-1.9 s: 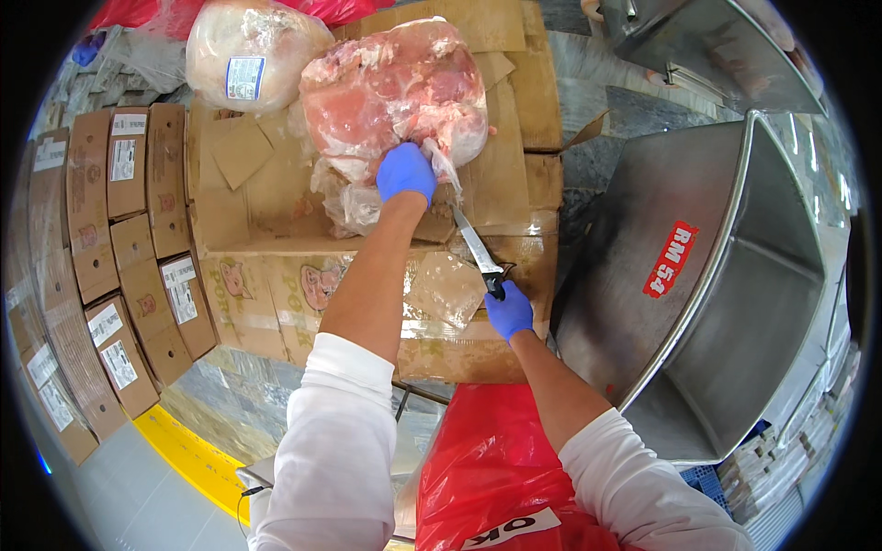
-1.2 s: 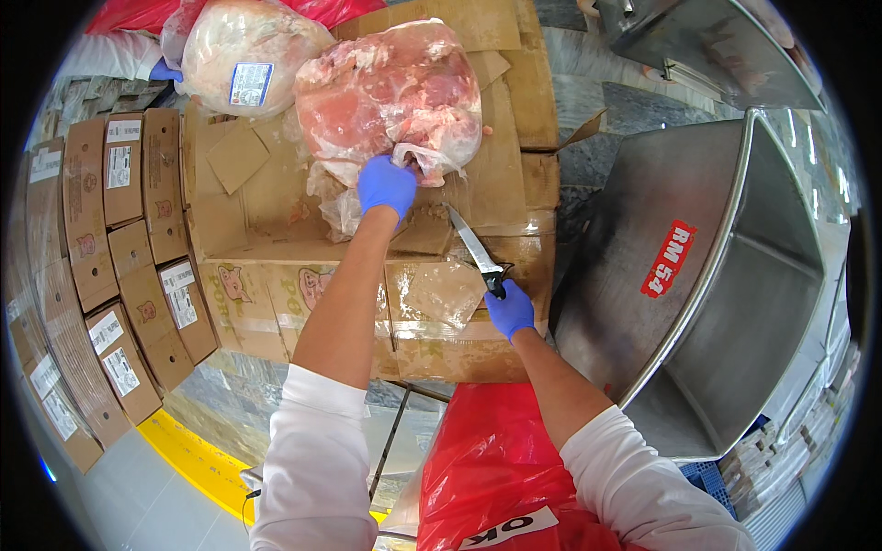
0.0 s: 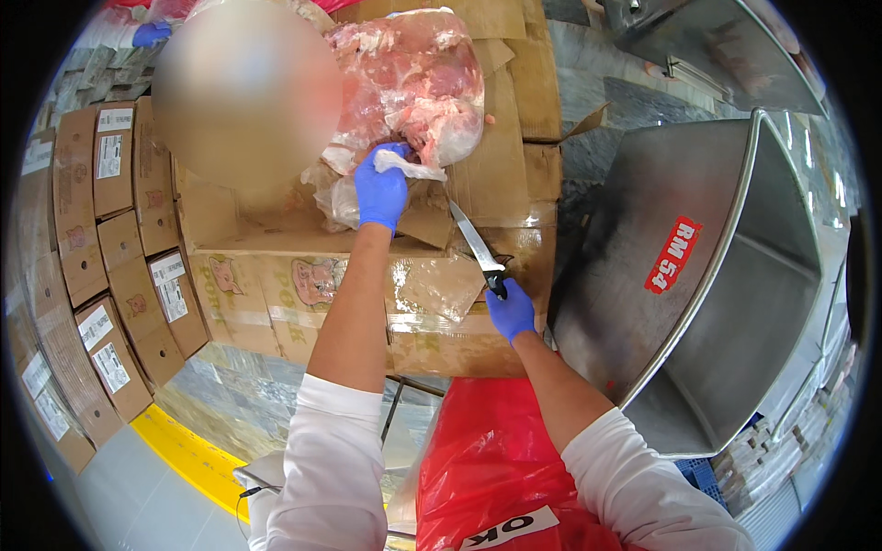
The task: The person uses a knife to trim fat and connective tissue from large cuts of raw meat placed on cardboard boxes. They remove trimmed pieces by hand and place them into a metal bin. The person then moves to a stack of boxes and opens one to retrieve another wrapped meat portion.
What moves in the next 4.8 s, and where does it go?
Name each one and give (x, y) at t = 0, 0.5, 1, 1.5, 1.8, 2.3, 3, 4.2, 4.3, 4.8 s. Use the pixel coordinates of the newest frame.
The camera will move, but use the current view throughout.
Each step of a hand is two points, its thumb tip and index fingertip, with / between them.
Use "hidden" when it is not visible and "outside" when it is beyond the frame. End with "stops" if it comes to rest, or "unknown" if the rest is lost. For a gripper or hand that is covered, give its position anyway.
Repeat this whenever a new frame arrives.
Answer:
long knife with black handle: (480, 249) (475, 242) (451, 239) (429, 219) (462, 210) (436, 226) (439, 217) (440, 220) (431, 218) (431, 236)
torn clear plastic meat wrap: (379, 174) (369, 168) (368, 184) (366, 178) (367, 185) (374, 178) (370, 188) (372, 204) (376, 205) (378, 216)
left hand: (399, 156)/(404, 145) (380, 157)/(394, 148) (377, 170)/(388, 162) (387, 164)/(398, 164) (380, 172)/(395, 166) (391, 167)/(405, 159) (388, 186)/(397, 171) (397, 201)/(406, 191) (401, 206)/(408, 190) (400, 221)/(401, 199)
right hand: (487, 291)/(498, 290) (483, 284)/(492, 277) (462, 276)/(465, 279) (453, 240)/(459, 254) (490, 228)/(505, 232) (466, 246)/(472, 265) (461, 225)/(474, 230) (476, 230)/(493, 235) (471, 230)/(487, 240) (469, 248)/(484, 260)

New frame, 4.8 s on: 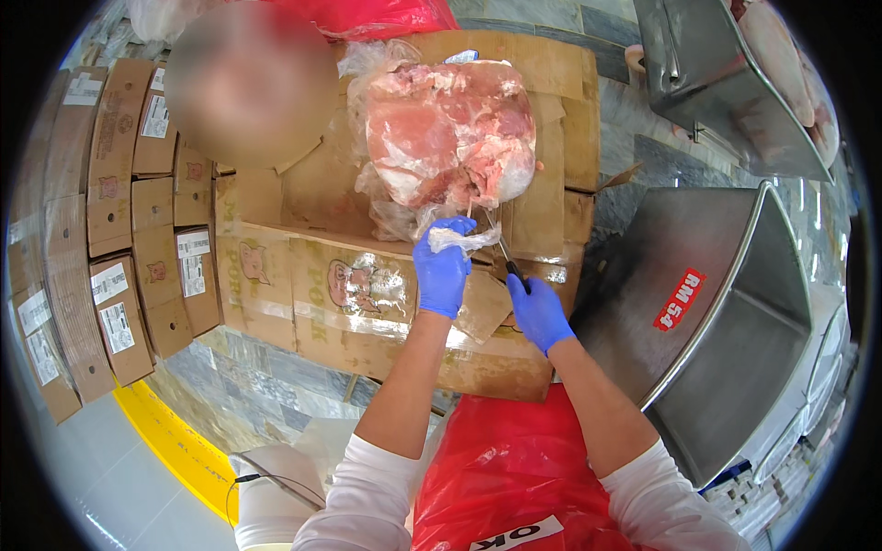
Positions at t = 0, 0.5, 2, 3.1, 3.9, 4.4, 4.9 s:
torn clear plastic meat wrap: (441, 233) (439, 236) (438, 260) (452, 228) (444, 277) (437, 265) (431, 244)
left hand: (459, 241)/(464, 221) (453, 248)/(459, 227) (450, 277)/(456, 275) (471, 229)/(477, 227) (464, 353)/(470, 341) (433, 304)/(433, 279) (472, 221)/(468, 227)
right hand: (509, 275)/(518, 288) (509, 267)/(524, 271) (479, 207)/(469, 211) (474, 273)/(470, 263) (511, 253)/(501, 260) (494, 234)/(485, 243) (526, 253)/(519, 262)

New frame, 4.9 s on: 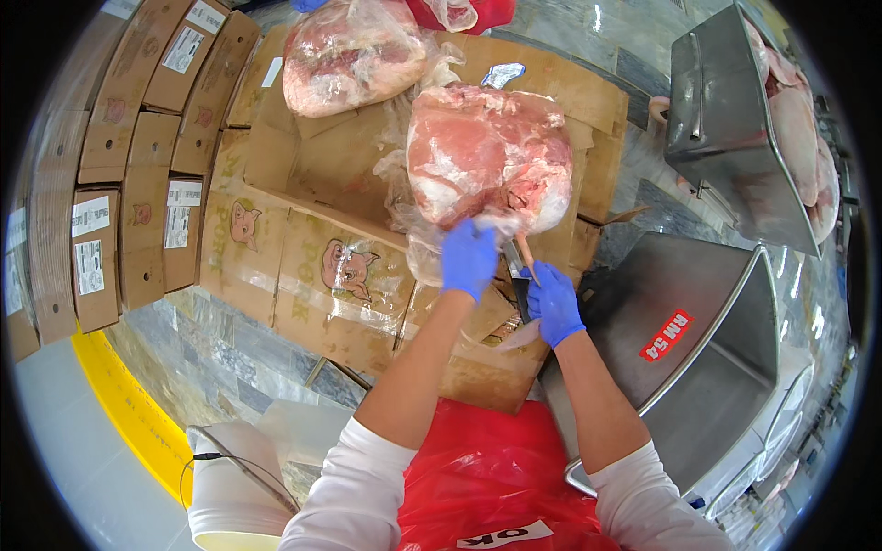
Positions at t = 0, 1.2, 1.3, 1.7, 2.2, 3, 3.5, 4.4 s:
large raw pork leg: (489, 158) (437, 103) (389, 90) (352, 176) (358, 172) (368, 212) (409, 221) (431, 213)
torn clear plastic meat wrap: (444, 242) (427, 174) (398, 176) (416, 262) (466, 253) (465, 218) (464, 224) (488, 206)
left hand: (490, 228)/(482, 233) (372, 150)/(382, 147) (329, 152)/(336, 157) (361, 257)/(363, 266) (398, 273)/(401, 270) (369, 316)/(366, 310) (401, 345)/(406, 331) (421, 253)/(435, 258)
right hand: (535, 268)/(527, 276) (487, 89)/(500, 88) (404, 57)/(426, 49) (369, 223)/(362, 168) (367, 225)/(366, 206) (352, 149)/(349, 153) (394, 278)/(390, 284) (413, 277)/(412, 287)

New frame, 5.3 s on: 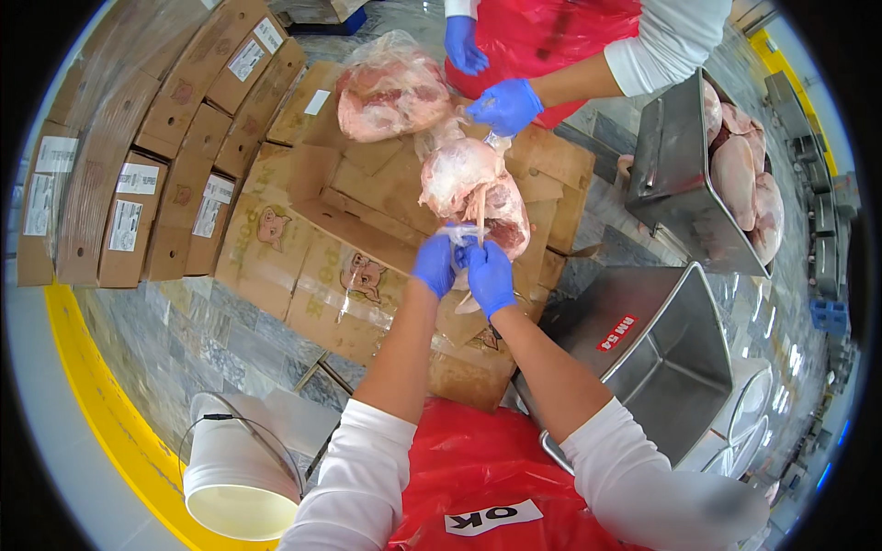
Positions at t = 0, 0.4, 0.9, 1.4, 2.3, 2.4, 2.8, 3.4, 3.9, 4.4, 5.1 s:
large raw pork leg: (474, 198) (479, 196) (472, 182) (495, 160) stops
torn clear plastic meat wrap: (466, 214) (480, 191) (465, 158) (433, 195) stops
left hand: (462, 233)/(475, 229) (493, 219)/(500, 219) (513, 241)/(530, 231) (319, 308)/(274, 289) (426, 485)/(412, 471) (446, 497)/(436, 485) outside/(466, 550) outside outside outside outside
right hand: (479, 245)/(478, 248) (496, 248)/(492, 247) (510, 292)/(498, 282) (604, 424)/(609, 407) (631, 463)/(628, 460) (629, 478)/(627, 474) (625, 486)/(626, 482) (608, 479)/(610, 473) (526, 531)/(531, 522) (477, 542)/(484, 532) outside

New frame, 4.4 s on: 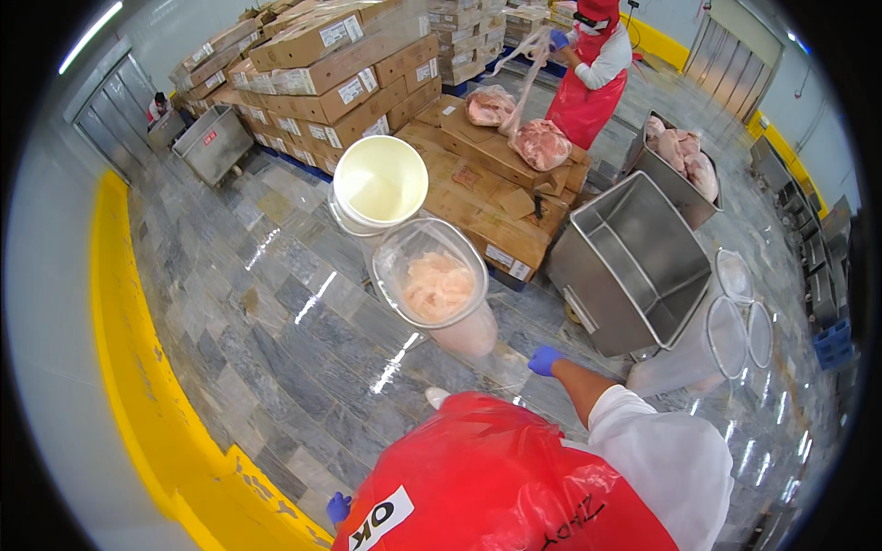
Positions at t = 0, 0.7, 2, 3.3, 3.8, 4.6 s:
three-ring metal stand with clear bags: (735, 314) (735, 314) (733, 316) (647, 461) (625, 467) (453, 441)
left hand: (341, 489)/(348, 492) (319, 432)/(322, 435) outside (358, 547)/(362, 547) (273, 520)/(278, 523) (193, 395)/(197, 400)
right hand: (528, 362)/(533, 360) (571, 507)/(574, 508) (709, 373)/(714, 376) (566, 488)/(579, 494) (554, 467)/(565, 479) (399, 423)/(410, 449)

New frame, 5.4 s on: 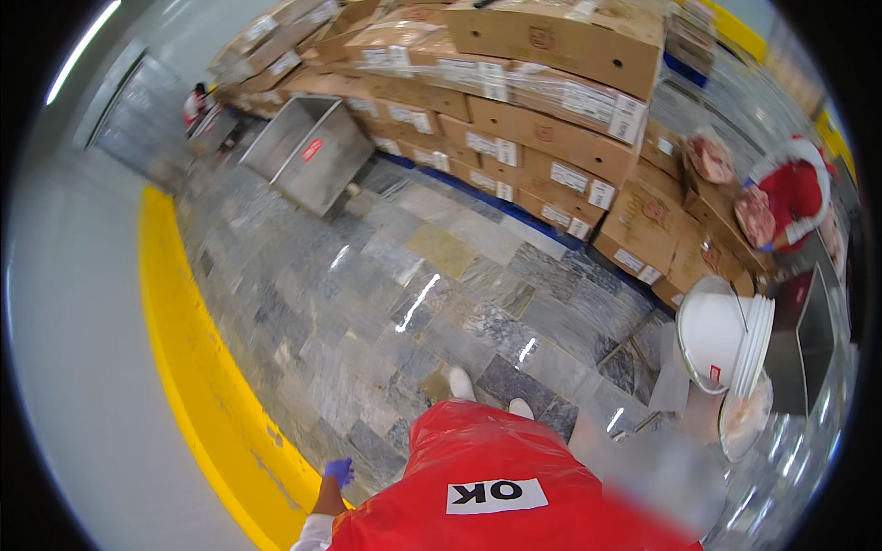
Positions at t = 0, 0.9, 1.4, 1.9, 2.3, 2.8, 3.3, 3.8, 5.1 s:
three-ring metal stand with clear bags: hidden (569, 426) (543, 303) (510, 217) (491, 166) stops
curved knife with black handle: (487, 3) (487, 3) (487, 3) (487, 3) (487, 3) outside outside hidden outside
left hand: (348, 456)/(352, 464) (321, 206)/(317, 215) (300, 213)/(299, 220) (338, 140)/(337, 145) (356, 116)/(354, 121) (399, 45)/(406, 50) (372, 47)/(366, 42) (379, 55)/(372, 47) (404, 41)/(401, 29)
right hand: (635, 485)/(621, 494) (541, 350)/(549, 354) (494, 248)/(506, 256) (448, 197)/(458, 199) (452, 161)/(474, 170) (499, 14)/(511, 10) outside outside (683, 56)/(696, 70)

